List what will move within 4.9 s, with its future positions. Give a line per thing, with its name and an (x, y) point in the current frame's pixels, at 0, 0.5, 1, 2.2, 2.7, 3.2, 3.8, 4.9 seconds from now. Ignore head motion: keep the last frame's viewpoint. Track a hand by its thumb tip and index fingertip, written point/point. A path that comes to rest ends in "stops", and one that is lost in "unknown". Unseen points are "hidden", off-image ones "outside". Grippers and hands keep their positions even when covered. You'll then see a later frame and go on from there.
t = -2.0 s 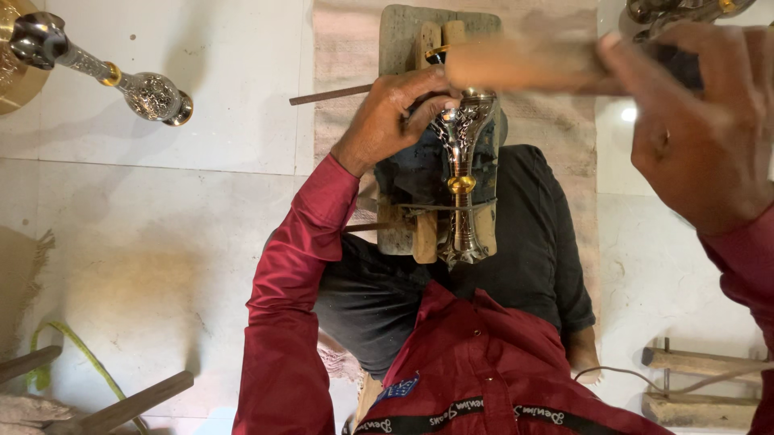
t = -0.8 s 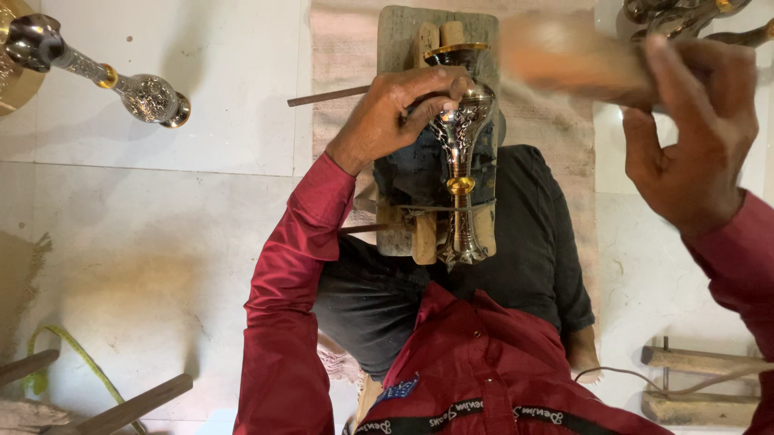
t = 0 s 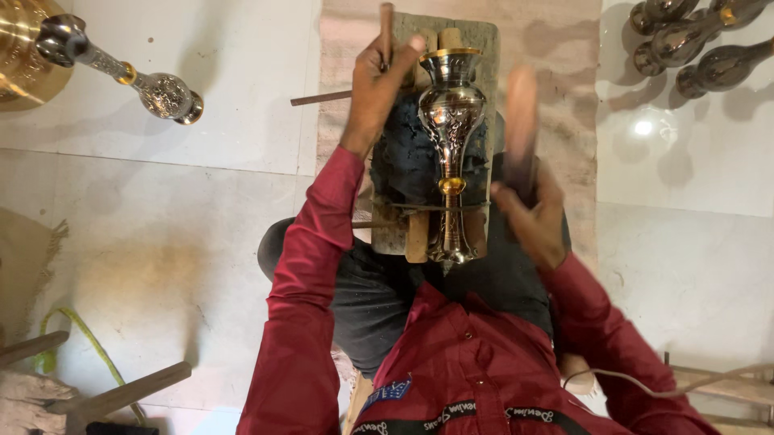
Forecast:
wooden mallet stick: (520, 151) (432, 263) (456, 270) (450, 273) (457, 271) (446, 275) (528, 219) (539, 107)
small metal chisel: (386, 34) (415, 49) (435, 45) hidden hidden hidden (347, 46) (428, 127)
left hand: (421, 35)/(407, 59) (451, 49)/(440, 29) (463, 53)/(438, 59) unknown
right hand: (495, 191)/(508, 177) (454, 261)/(462, 246) (460, 262)/(466, 249) (450, 255)/(464, 246) (442, 249)/(458, 237) (444, 249)/(458, 244) (497, 244)/(508, 232) (588, 132)/(558, 97)

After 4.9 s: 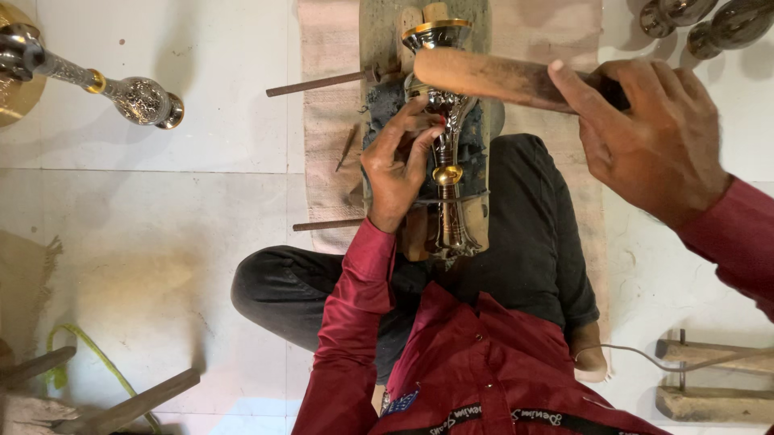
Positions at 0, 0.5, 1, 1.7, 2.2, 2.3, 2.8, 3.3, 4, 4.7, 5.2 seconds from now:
wooden mallet stick: (538, 85) (556, 95) (548, 95) (553, 91) (555, 93) (557, 89) (567, 74) (528, 73) (571, 66) (560, 73) (559, 74)
left hand: (436, 128)/(428, 103) (462, 128)/(475, 91) (461, 128)/(471, 84) (463, 129)/(475, 96) (460, 124)/(476, 100) (451, 113)/(463, 87) (436, 123)/(417, 104) (436, 126)/(420, 112) (442, 124)/(428, 108) stops
right hand: (593, 108)/(559, 72) (581, 132)/(576, 86) (595, 126)/(600, 61) (589, 122)/(601, 69) (595, 134)/(592, 81) (594, 140)/(588, 86) (609, 95)/(568, 64) (571, 90)/(508, 67) (610, 77)/(548, 52) (610, 82)/(544, 56) (616, 85)/(546, 65)

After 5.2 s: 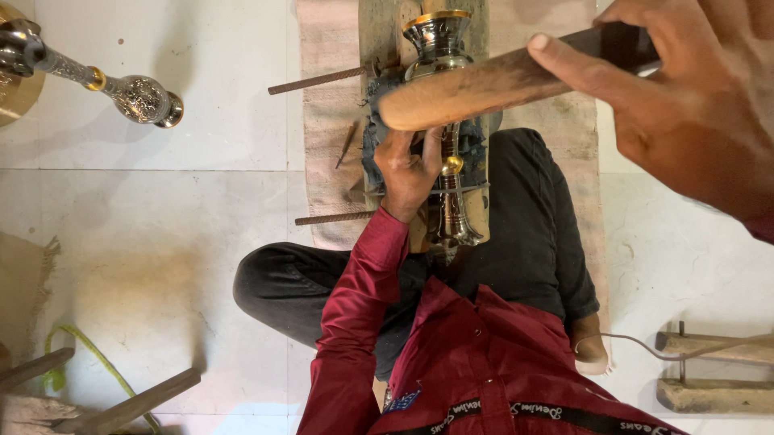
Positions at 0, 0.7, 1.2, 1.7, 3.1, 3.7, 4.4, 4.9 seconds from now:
wooden mallet stick: (556, 65) (560, 67) (571, 67) (589, 62) (406, 42) (423, 41) (443, 31) (456, 40)
left hand: (437, 124)/(429, 109) (439, 123)/(430, 104) (440, 120)/(436, 103) (441, 120)/(438, 106) (425, 115)/(400, 105) (419, 116)/(396, 105) (432, 118)/(410, 111) (433, 115)/(405, 101)
right hand: (613, 75)/(544, 56) (620, 73)/(551, 56) (622, 71)/(558, 52) (638, 67)/(567, 48) (479, 39)/(427, 13) (480, 61)/(412, 28) (549, 32)/(462, 21) unknown

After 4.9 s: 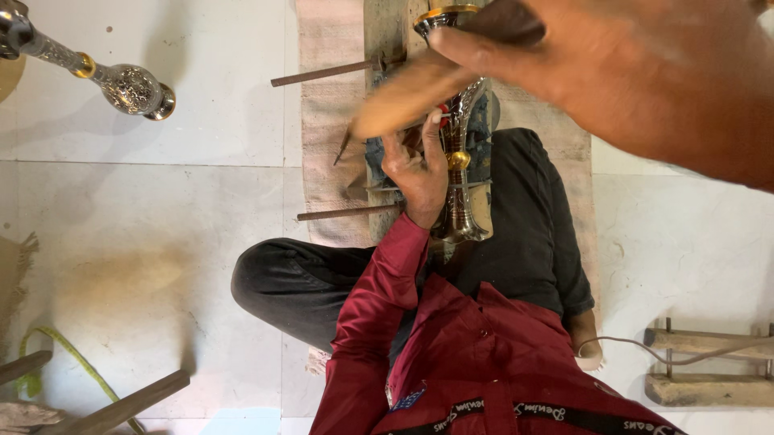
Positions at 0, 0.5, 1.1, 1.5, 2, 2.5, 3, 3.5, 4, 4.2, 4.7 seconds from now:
wooden mallet stick: (466, 35) (482, 46) (489, 41) (501, 39) (498, 46) (568, 49) (542, 129) (577, 137) (607, 140) (618, 146) (572, 139)
small metal chisel: hidden hidden hidden hidden hidden (418, 97) (479, 97) (477, 110) stops
left hand: (434, 112)/(406, 98) (434, 113)/(411, 101) (434, 115)/(416, 107) (434, 114)/(417, 109) (430, 114)/(417, 103) (432, 102)/(418, 89) (473, 115)/(507, 80) (472, 122)/(505, 95) (467, 124)/(502, 98) (458, 122)/(498, 103) (467, 124)/(498, 103)

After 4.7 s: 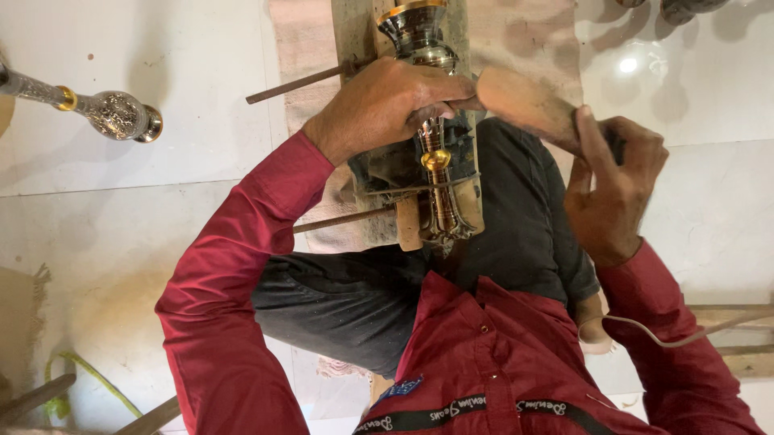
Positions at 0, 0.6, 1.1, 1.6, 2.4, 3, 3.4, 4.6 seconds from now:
wooden mallet stick: (562, 121) (537, 111) (585, 102) (613, 102) (614, 104) (584, 118) (581, 118) (566, 86)
left hand: (451, 116)/(480, 93) (452, 109)/(476, 71) (449, 107)/(478, 78) (445, 104)/(482, 71) (435, 108)/(486, 74) (438, 110)/(487, 79) (445, 112)/(491, 81) (441, 98)/(472, 66)
right hand: (580, 154)/(599, 114) (559, 156)/(557, 109) (591, 139)/(609, 97) (593, 141)/(621, 93) (586, 145)/(620, 98) (591, 152)/(618, 107) (591, 155)/(618, 114) (589, 129)/(592, 86)

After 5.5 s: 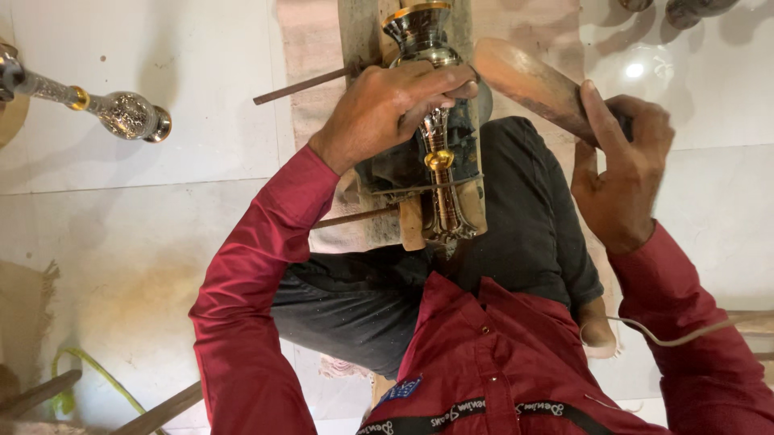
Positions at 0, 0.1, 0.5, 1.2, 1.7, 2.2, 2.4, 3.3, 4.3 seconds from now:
wooden mallet stick: (562, 99) (564, 97) (577, 89) (587, 93) (616, 96) (581, 98) (603, 102) (607, 118) (604, 68)
small metal chisel: (457, 92) (460, 87) (465, 83) (466, 85) (468, 86) (471, 87) (473, 88) (474, 92) (458, 75)
left hand: (442, 101)/(472, 70) (443, 98)/(473, 66) (445, 98)/(478, 60) (445, 96)/(477, 64) (439, 98)/(483, 60) (437, 96)/(484, 63) (433, 100)/(483, 66) (429, 105)/(489, 72) (439, 90)/(470, 55)
right hand: (592, 138)/(588, 91) (584, 140)/(581, 93) (598, 126)/(601, 80) (609, 125)/(626, 80) (604, 126)/(625, 79) (606, 134)/(616, 91) (608, 135)/(623, 93) (601, 140)/(607, 108) (616, 108)/(619, 57)

